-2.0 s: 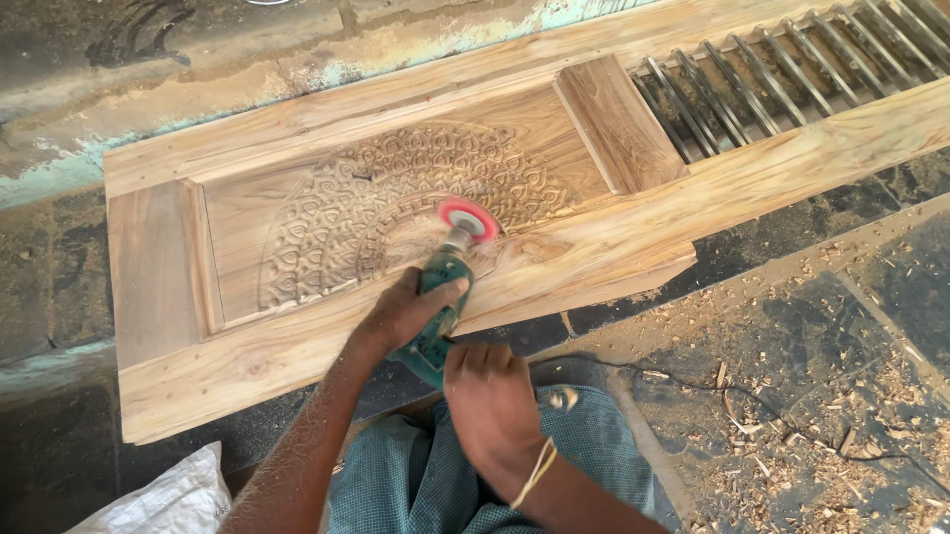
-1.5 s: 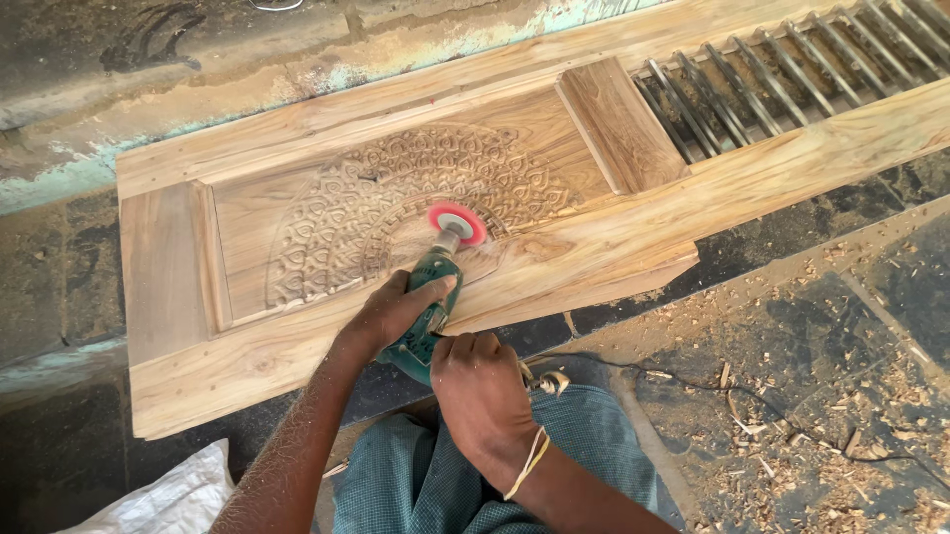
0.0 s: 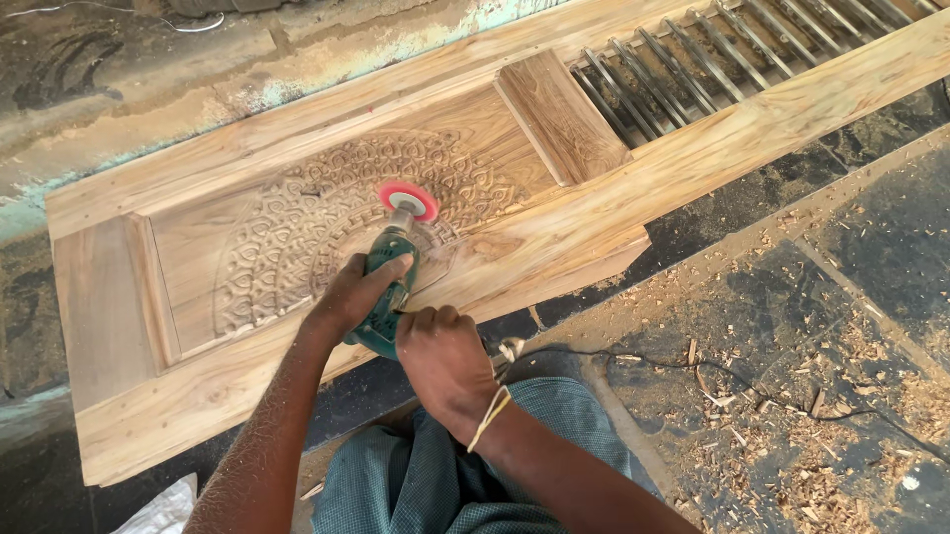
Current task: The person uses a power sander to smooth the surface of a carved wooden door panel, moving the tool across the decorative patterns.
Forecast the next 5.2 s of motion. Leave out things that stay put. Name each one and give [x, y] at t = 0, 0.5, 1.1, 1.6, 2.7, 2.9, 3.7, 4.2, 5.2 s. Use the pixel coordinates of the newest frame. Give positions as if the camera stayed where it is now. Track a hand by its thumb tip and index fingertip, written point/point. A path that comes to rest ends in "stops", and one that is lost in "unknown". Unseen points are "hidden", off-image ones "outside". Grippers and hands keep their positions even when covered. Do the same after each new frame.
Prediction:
green power drill with red sanding wheel: [387, 277] [402, 281] [403, 285] [404, 290] [398, 274] [396, 271] [394, 268] [402, 265] [426, 263]
left hand: [405, 262]/[382, 276] [422, 262]/[393, 270] [422, 275]/[397, 272] [424, 278]/[401, 272] [406, 253]/[388, 269] [406, 251]/[386, 269] [401, 243]/[388, 266] [411, 242]/[395, 263] [437, 240]/[436, 256]
right hand: [426, 344]/[428, 335] [437, 351]/[439, 337] [423, 361]/[430, 352] [426, 367]/[431, 358] [451, 327]/[452, 321] [452, 318]/[451, 308] [460, 285]/[449, 274] [462, 303]/[457, 290] [461, 318]/[458, 309]

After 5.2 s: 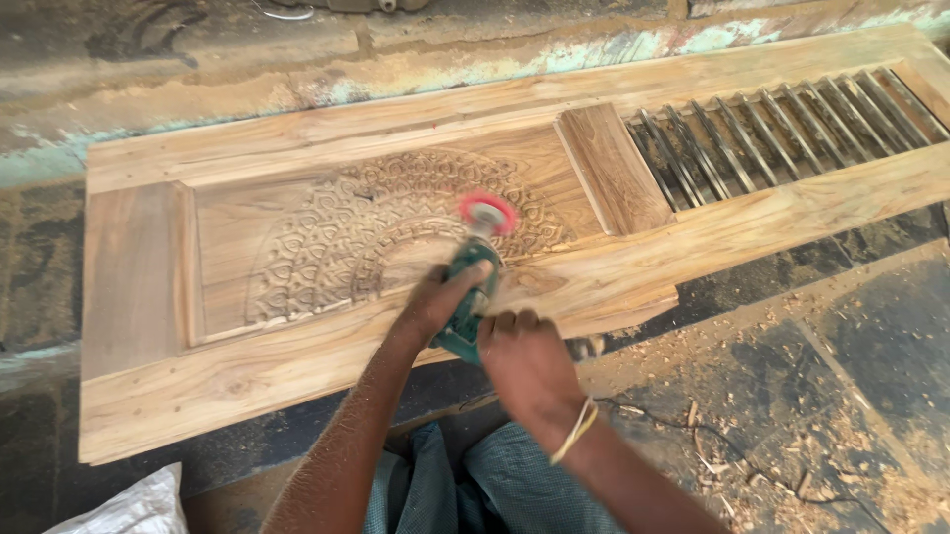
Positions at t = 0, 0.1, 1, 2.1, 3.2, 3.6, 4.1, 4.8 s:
green power drill with red sanding wheel: [469, 288] [493, 300] [508, 316] [549, 295] [487, 199] [513, 187] [514, 186] [560, 289]
left hand: [483, 267]/[471, 280] [506, 283]/[494, 289] [528, 300]/[507, 317] [569, 276]/[543, 294] [427, 152]/[446, 205] [479, 138]/[482, 195] [468, 140]/[478, 202] [561, 233]/[531, 220]
right hand: [502, 350]/[501, 340] [511, 368]/[511, 360] [564, 379]/[561, 368] [645, 320]/[625, 311] [536, 235]/[545, 233] [560, 204]/[570, 214] [558, 196]/[574, 209] [590, 354]/[598, 324]

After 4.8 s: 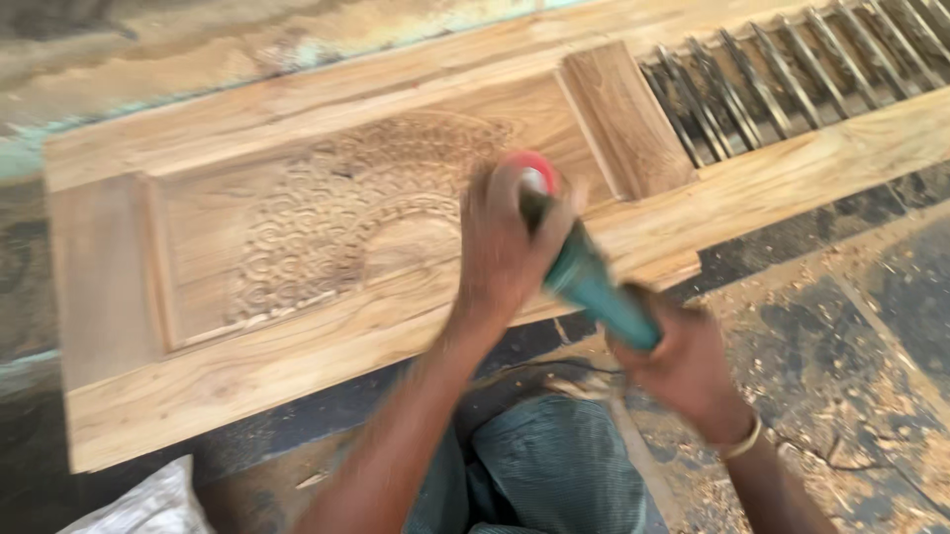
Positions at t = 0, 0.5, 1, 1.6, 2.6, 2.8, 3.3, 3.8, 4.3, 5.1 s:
green power drill with red sanding wheel: [567, 260] [465, 273] [427, 217] [426, 218] [466, 238] [472, 235] [471, 243] [539, 259] [547, 282] [490, 265]
left hand: [565, 196]/[531, 181] [484, 263]/[458, 266] [441, 194]/[434, 218] [446, 192]/[409, 212] [488, 219]/[457, 234] [492, 221]/[457, 236] [495, 223]/[453, 239] [561, 237]/[511, 252] [573, 269]/[524, 275] [517, 252]/[487, 263]
right hand: [601, 329]/[611, 296] [517, 343]/[509, 314] [478, 254]/[462, 235] [492, 258]/[469, 231] [496, 304]/[494, 270] [497, 304]/[495, 271] [508, 304]/[504, 268] [624, 299]/[585, 270] [619, 344]/[585, 303] [544, 346]/[540, 311]

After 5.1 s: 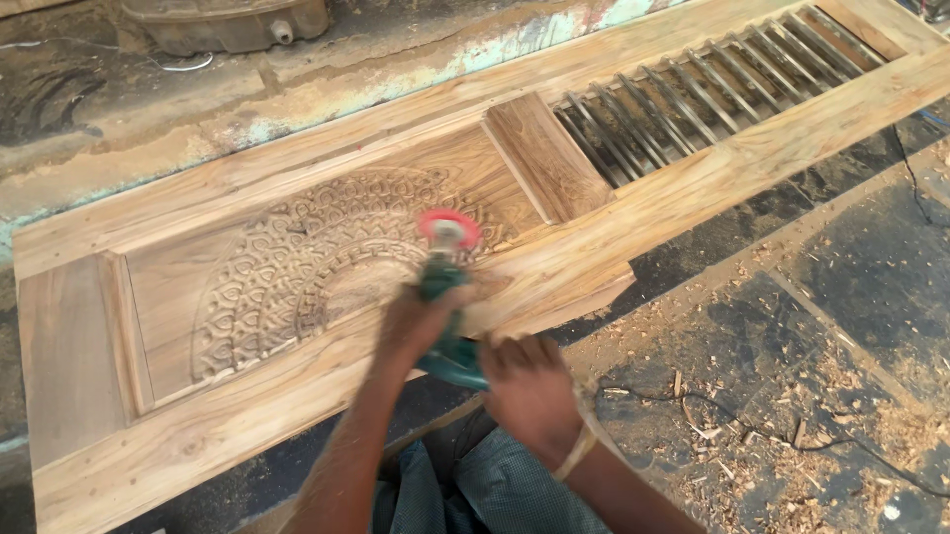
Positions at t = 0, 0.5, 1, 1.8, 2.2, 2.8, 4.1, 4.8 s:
green power drill with red sanding wheel: [442, 309] [429, 293] [340, 291] [370, 289] [334, 277] [298, 275] [380, 246] [381, 257]
left hand: [465, 295]/[444, 309] [450, 276]/[417, 290] [348, 266]/[335, 293] [384, 264]/[356, 285] [346, 255]/[326, 285] [312, 251]/[320, 286] [379, 218]/[365, 259] [382, 228]/[368, 267]
right hand: [496, 378]/[488, 345] [474, 349]/[477, 342] [393, 323]/[396, 317] [427, 325]/[417, 314] [402, 305]/[390, 293] [347, 316]/[343, 310] [450, 220]/[437, 220] [457, 238]/[436, 238]

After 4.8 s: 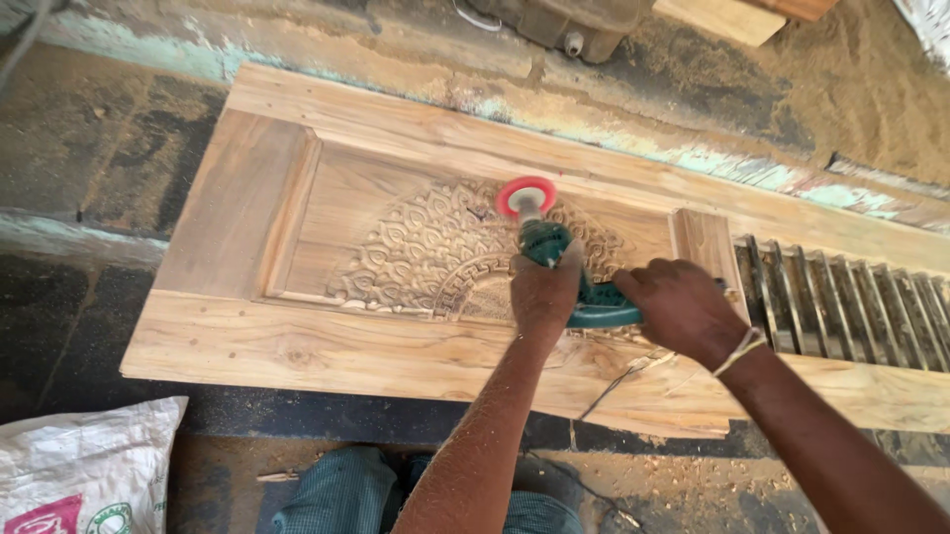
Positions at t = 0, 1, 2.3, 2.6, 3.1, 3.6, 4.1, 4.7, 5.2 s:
green power drill with red sanding wheel: [557, 267] [532, 266] [477, 299] [528, 293] [519, 285] [490, 252] [500, 238] [491, 240] [436, 213]
left hand: [579, 244]/[529, 263] [551, 241]/[506, 264] [507, 293]/[465, 296] [557, 289]/[510, 290] [544, 284]/[497, 286] [516, 242]/[473, 264] [515, 236]/[475, 266] [511, 238]/[463, 265] [455, 211]/[401, 238]
right hand: [647, 299]/[625, 286] [623, 305]/[600, 282] [528, 381]/[532, 357] [568, 399]/[568, 349] [549, 383]/[563, 361] [550, 328]/[546, 315] [556, 304]/[556, 294] [545, 310]/[544, 300] [502, 272]/[494, 265]

